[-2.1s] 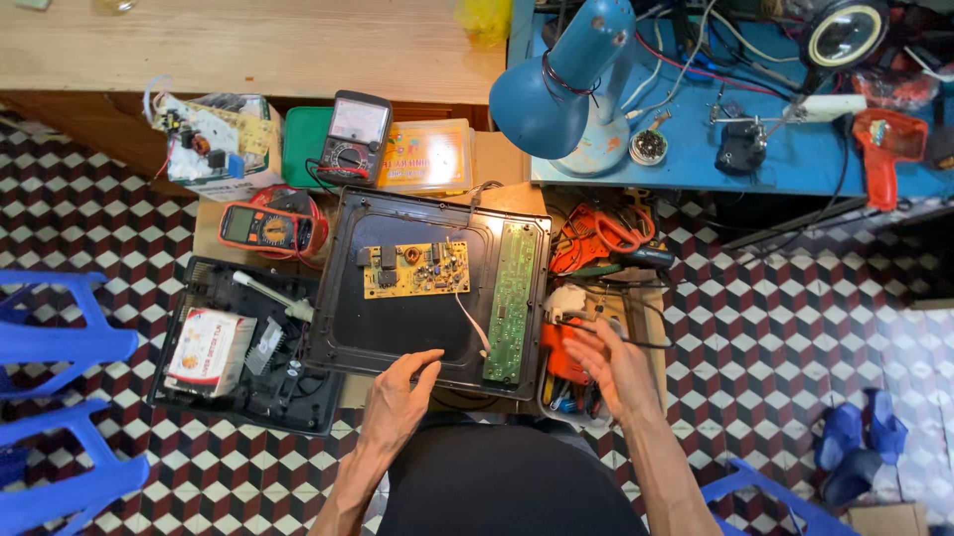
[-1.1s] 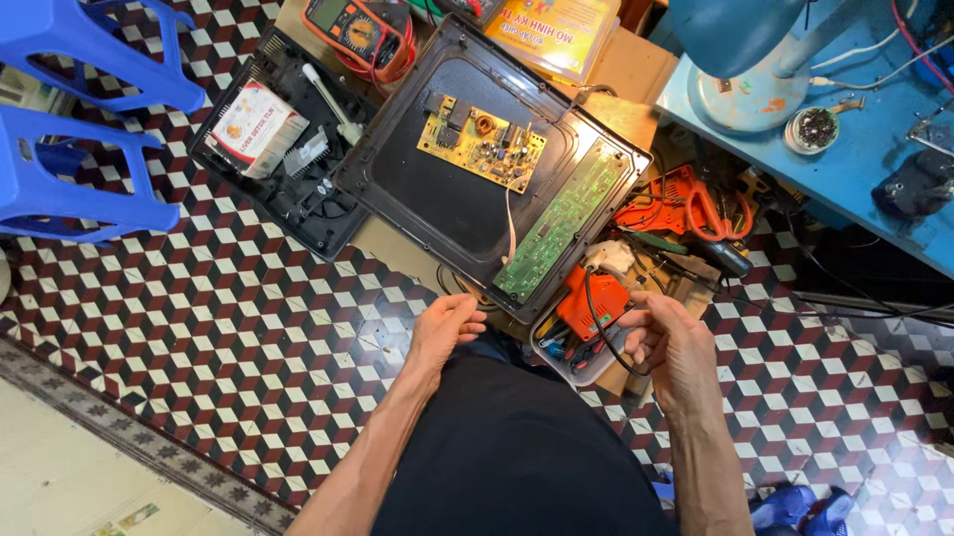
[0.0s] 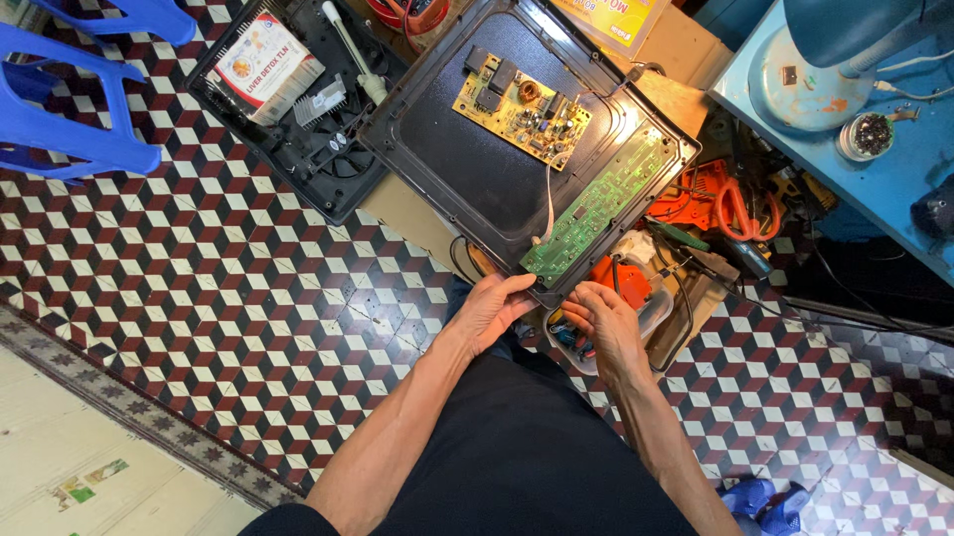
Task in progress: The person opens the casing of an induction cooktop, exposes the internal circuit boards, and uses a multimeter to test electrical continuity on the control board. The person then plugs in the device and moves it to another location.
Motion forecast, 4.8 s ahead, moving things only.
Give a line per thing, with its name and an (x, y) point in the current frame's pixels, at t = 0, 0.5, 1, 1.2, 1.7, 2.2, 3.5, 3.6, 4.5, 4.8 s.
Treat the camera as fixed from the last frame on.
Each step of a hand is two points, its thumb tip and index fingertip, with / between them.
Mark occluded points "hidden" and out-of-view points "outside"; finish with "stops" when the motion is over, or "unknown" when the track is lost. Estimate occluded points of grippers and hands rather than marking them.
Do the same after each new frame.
left hand: (528, 276)/(540, 269) (530, 274)/(541, 264) (529, 271)/(540, 267) (529, 270)/(540, 266) (530, 269)/(542, 264) (529, 269)/(544, 262) (346, 32)/(355, 37) (360, 9)/(357, 12) outside outside
right hand: (583, 289)/(576, 284) (583, 279)/(565, 278) (582, 274)/(564, 279) (583, 275)/(563, 280) (584, 272)/(561, 278) (577, 295)/(558, 299) (539, 230)/(527, 225) (521, 210)/(509, 204) outside outside

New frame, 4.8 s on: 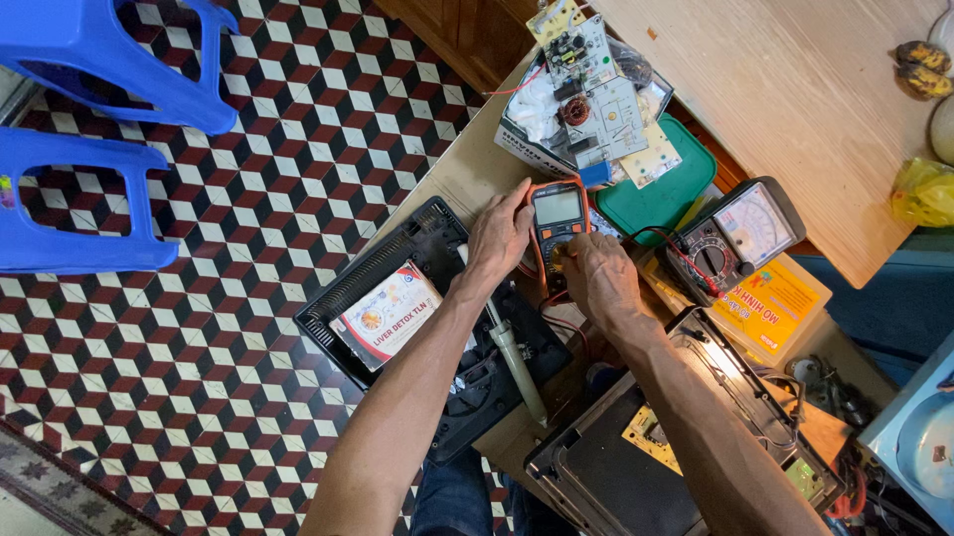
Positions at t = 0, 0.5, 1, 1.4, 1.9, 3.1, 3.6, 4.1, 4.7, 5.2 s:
left hand: (528, 209)/(523, 178) (537, 206)/(537, 176) (511, 218)/(507, 196) (541, 320)/(544, 320) (540, 293)/(519, 291) (547, 317)/(526, 284) (548, 311)/(535, 267) (547, 308)/(533, 280) (535, 303)/(541, 315) (511, 358)/(545, 381)
right hand: (566, 265)/(572, 249) (577, 268)/(566, 259) (567, 256)/(564, 231) (638, 367)/(642, 344) (558, 263)/(567, 250) (565, 269)/(577, 266) (577, 274)/(561, 259) (568, 252)/(570, 233) (536, 370)/(557, 355) (565, 223)/(533, 241)

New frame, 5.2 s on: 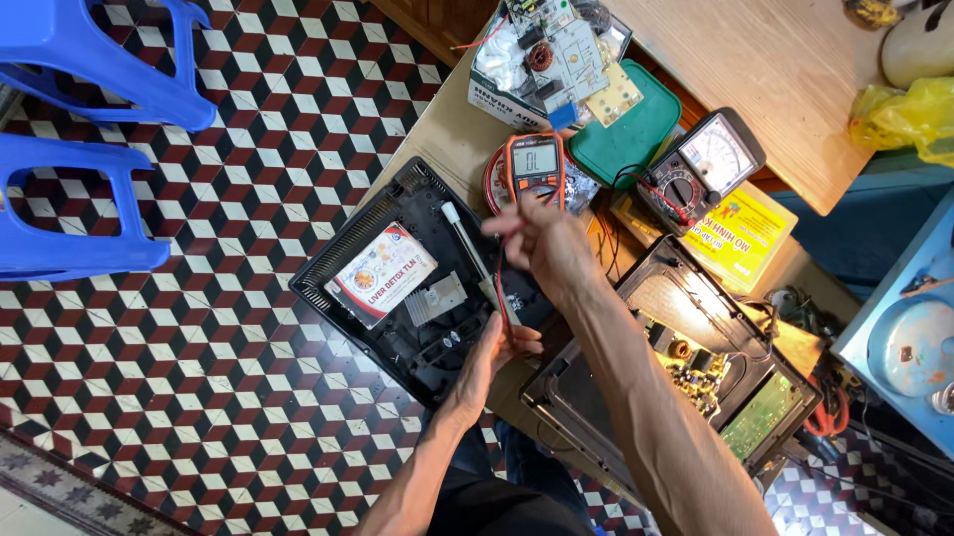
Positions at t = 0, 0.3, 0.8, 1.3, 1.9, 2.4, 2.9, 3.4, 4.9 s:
red test probe: hidden (475, 361) (532, 460) outside outside outside outside outside outside
black test probe: hidden hidden (541, 468) outside outside outside outside outside outside
left hand: (496, 320)/(531, 338) (429, 301)/(466, 316) (527, 439)/(546, 441) outside outside outside outside outside outside
right hand: (528, 185)/(502, 206) (500, 325)/(476, 311) (563, 367)/(534, 367) outside/(509, 528) outside outside outside outside outside

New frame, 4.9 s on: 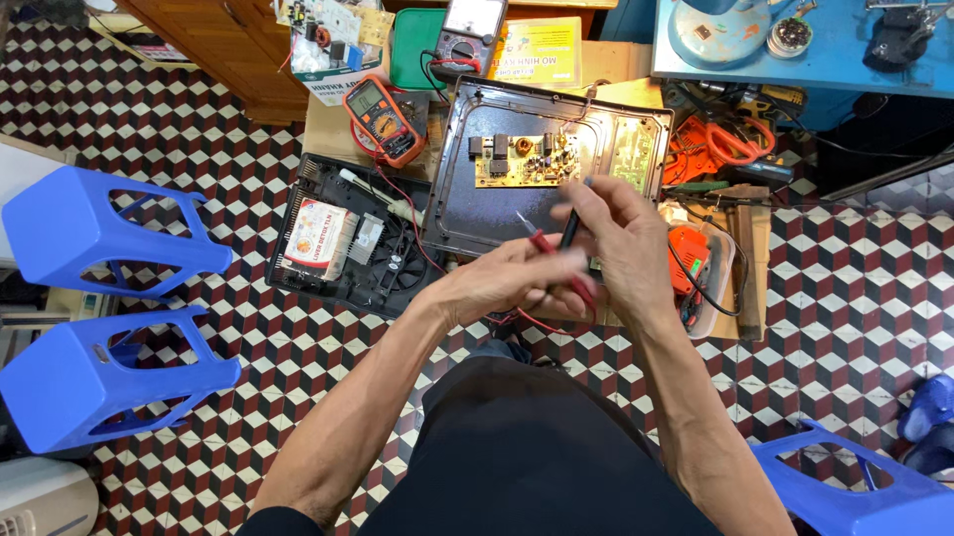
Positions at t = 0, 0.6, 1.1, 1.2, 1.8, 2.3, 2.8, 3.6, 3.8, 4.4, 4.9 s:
red test probe: (558, 261) (547, 237) (579, 205) (573, 190) (563, 186) (602, 184) (678, 280) (616, 311) (610, 310) (616, 292) (634, 279)
black test probe: (571, 223) (565, 229) (564, 256) (580, 238) (559, 237) (578, 219) (455, 178) (558, 271) (557, 274) (544, 279) (543, 278)
left hand: (561, 242)/(593, 254) (553, 264)/(576, 244) (561, 220)/(572, 266) (569, 236)/(573, 270) (556, 215)/(581, 226) (570, 245)/(591, 250) (471, 190)/(473, 166) (547, 286)/(557, 276) (547, 282)/(556, 271) (546, 288)/(552, 280) (538, 283)/(545, 279)
right hand: (582, 193)/(565, 195) (563, 262)/(560, 244) (582, 226)/(571, 218) (580, 220)/(572, 212) (586, 211)/(586, 173) (644, 180)/(610, 172) (691, 237)/(668, 216) (605, 264)/(586, 249) (601, 259)/(584, 245) (604, 247)/(582, 250) (633, 255)/(630, 248)

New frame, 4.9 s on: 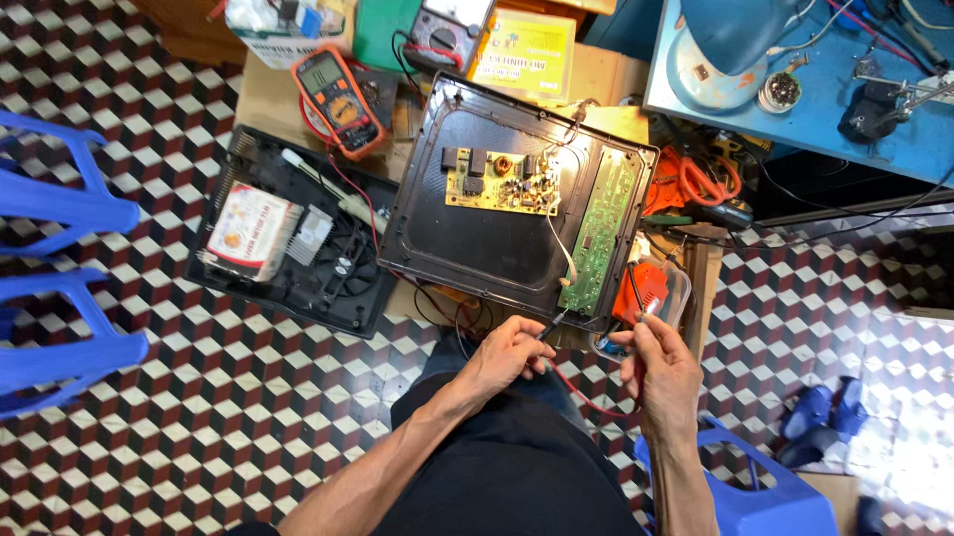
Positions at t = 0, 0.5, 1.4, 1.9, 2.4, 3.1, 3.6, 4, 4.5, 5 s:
red test probe: (639, 350) (637, 328) (658, 348) (647, 378) (640, 375) (649, 331) (646, 321) (642, 322) stops
black test probe: (543, 332) (539, 325) (496, 349) (544, 350) (579, 366) (557, 351) stops
left hand: (539, 340)/(543, 329) (537, 325)/(538, 310) (515, 354)/(508, 347) (573, 349)/(562, 338) (604, 362)/(601, 346) (585, 335)/(582, 329) (578, 332)/(569, 333) stops
right hand: (644, 328)/(636, 312) (637, 302)/(619, 289) (635, 345)/(636, 325) (641, 382)/(626, 368) (635, 379)/(622, 359) (628, 330)/(624, 320) (625, 320)/(619, 306) (622, 324)/(615, 310) stops

